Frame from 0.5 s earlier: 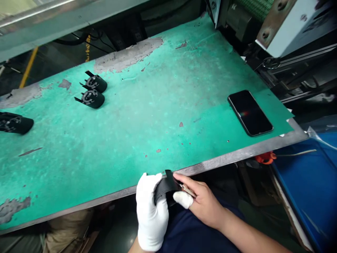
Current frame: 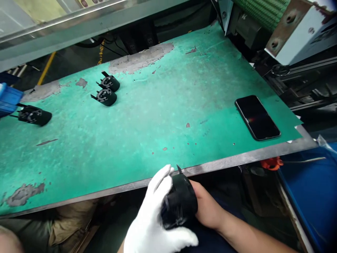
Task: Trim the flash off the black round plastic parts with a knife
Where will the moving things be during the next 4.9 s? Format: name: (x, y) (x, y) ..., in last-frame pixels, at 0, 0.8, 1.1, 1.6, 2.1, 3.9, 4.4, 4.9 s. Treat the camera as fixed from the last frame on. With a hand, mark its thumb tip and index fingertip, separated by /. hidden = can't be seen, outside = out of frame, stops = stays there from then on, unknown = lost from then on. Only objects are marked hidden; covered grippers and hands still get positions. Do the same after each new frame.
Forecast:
black round plastic part: (179, 202) (165, 187) (165, 187) (165, 187) (166, 189) (120, 116) (106, 84) (106, 84)
small trimming knife: (186, 183) (179, 178) (178, 176) (179, 177) (179, 177) hidden hidden hidden
left hand: (192, 233)/(169, 176) (171, 182)/(168, 169) (172, 181)/(169, 171) (173, 182)/(169, 174) (172, 186)/(172, 182) (117, 115)/(108, 101) unknown
right hand: (176, 194)/(168, 188) (184, 182)/(174, 184) (184, 182)/(175, 183) (184, 182)/(178, 190) (184, 184)/(179, 191) unknown

